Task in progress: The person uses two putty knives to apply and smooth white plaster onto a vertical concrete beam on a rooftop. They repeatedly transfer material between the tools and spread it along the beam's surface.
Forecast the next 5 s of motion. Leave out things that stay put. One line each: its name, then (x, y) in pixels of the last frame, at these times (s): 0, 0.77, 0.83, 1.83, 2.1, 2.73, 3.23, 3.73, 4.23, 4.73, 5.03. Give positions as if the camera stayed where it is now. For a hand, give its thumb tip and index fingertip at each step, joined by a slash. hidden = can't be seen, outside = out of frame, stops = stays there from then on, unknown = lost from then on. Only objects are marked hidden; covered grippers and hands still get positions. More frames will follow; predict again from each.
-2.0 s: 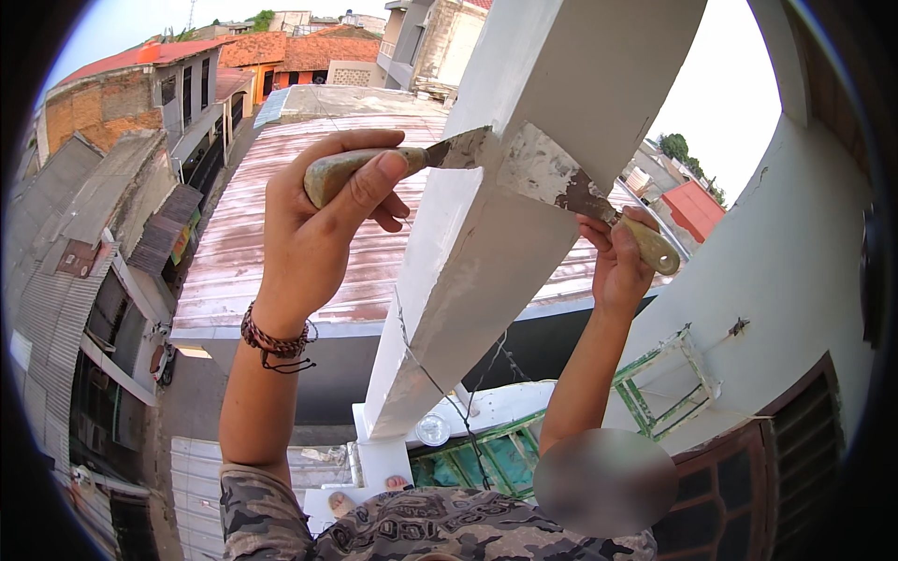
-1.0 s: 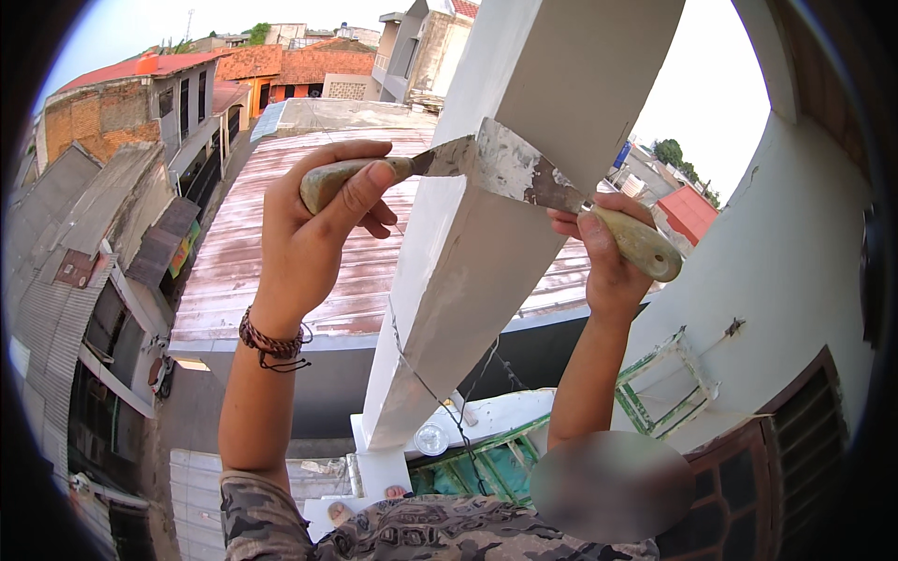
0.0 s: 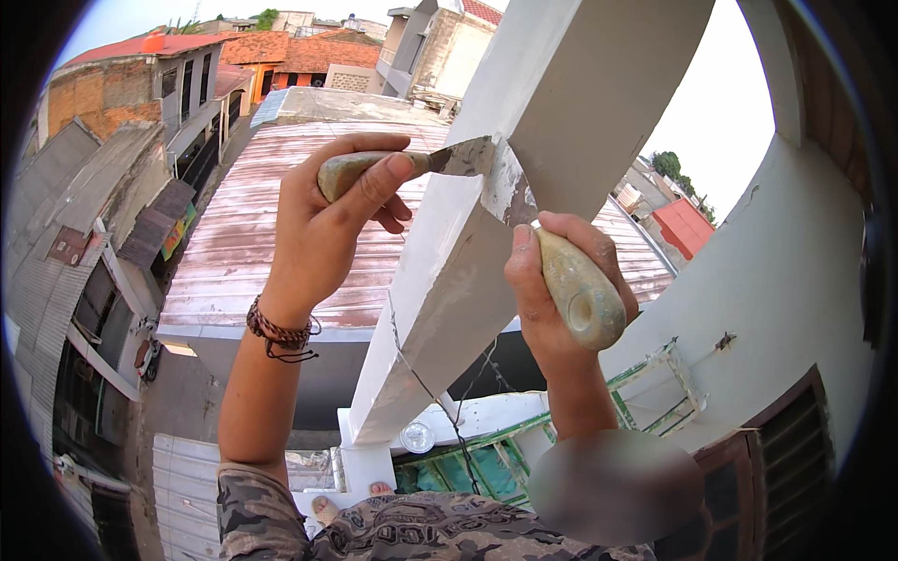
narrow putty knife: (425, 163) (390, 192) (384, 199) (438, 321) (446, 346) (461, 346) (458, 356) (454, 369) (442, 350) (461, 350) (490, 362)
wide putty knife: (530, 229) (506, 253) (507, 258) (563, 341) (567, 362) (543, 357) (539, 363) (525, 364) (577, 370) (590, 400) (612, 403)
left hand: (406, 161)/(406, 144) (361, 198)/(367, 170) (349, 222)/(354, 188) (357, 325)/(403, 309) (387, 338)/(429, 329) (395, 355)/(436, 339) (389, 375)/(429, 351) (384, 384)/(426, 361) (385, 372)/(405, 348) (434, 389)/(434, 369) (456, 397)/(474, 374)
right hand: (521, 238)/(550, 223) (492, 267)/(523, 246) (495, 288)/(528, 268) (597, 340)/(585, 330) (572, 346)/(560, 344) (565, 359)/(554, 365) (564, 362)/(551, 368) (558, 361)/(545, 361) (606, 387)/(604, 374) (589, 461)/(609, 439) (633, 449)/(649, 423)

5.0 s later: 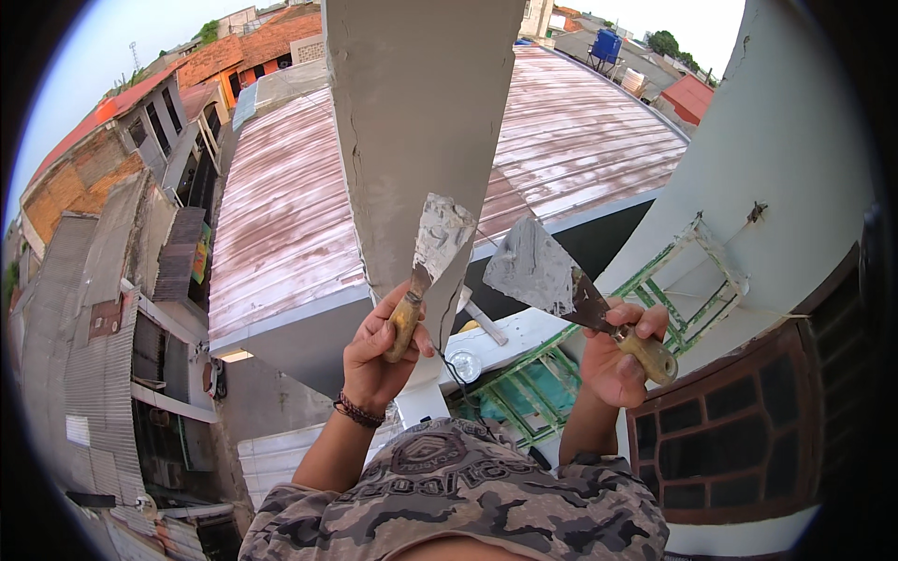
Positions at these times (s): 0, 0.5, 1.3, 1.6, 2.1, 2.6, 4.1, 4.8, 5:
narrow putty knife: (421, 278) (483, 304) (483, 311) (457, 289) (439, 291) (409, 326) (446, 293) (445, 296) (451, 291)
wide putty knife: (586, 303) (627, 260) (570, 283) (572, 262) (538, 298) (590, 308) (524, 264) (554, 250) (531, 258)
left hand: (383, 326)/(412, 295) (440, 341)/(462, 313) (445, 336)/(479, 326) (433, 315)/(464, 310) (409, 317)/(436, 312) (382, 329)/(384, 318) (432, 328)/(433, 313) (432, 330)/(430, 313) (439, 323)/(438, 308)
right hand: (625, 365)/(645, 326) (651, 283)/(646, 275) (606, 316)/(609, 300) (613, 305)/(610, 283) (584, 341)/(597, 313) (633, 330)/(641, 310) (561, 305)/(558, 287) (587, 294)/(591, 274) (571, 303)/(570, 285)

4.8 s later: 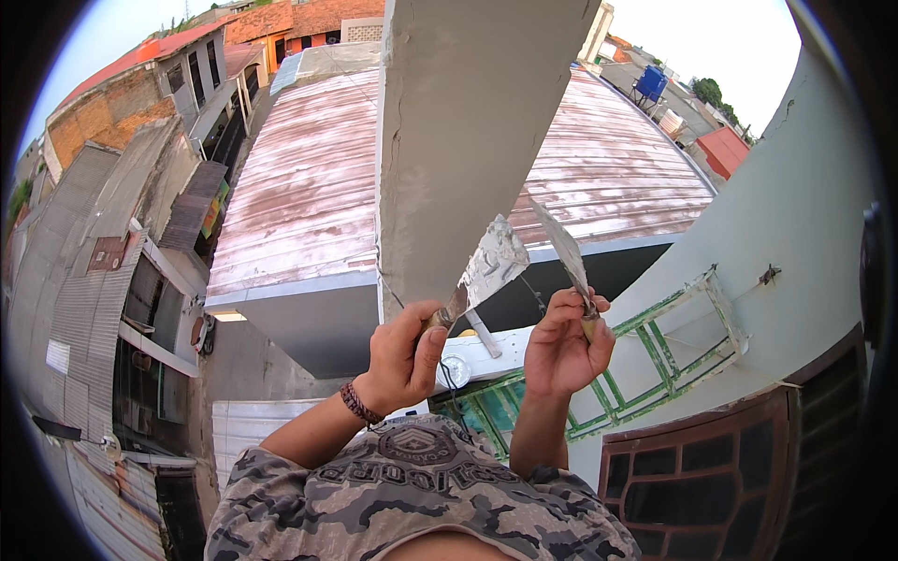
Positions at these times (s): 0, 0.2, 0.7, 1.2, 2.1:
narrow putty knife: (460, 297) (467, 293) (446, 286) (465, 300) (436, 281)
wide putty knife: (575, 273) (552, 277) (536, 296) (576, 276) (563, 274)
left hand: (440, 329)/(441, 311) (449, 323)/(451, 308) (424, 318)/(431, 301) (443, 329)/(442, 317) (419, 306)/(409, 285)
right hand: (598, 324)/(607, 304) (582, 329)/(585, 311) (574, 340)/(580, 323) (605, 302)/(599, 297) (601, 302)/(589, 296)

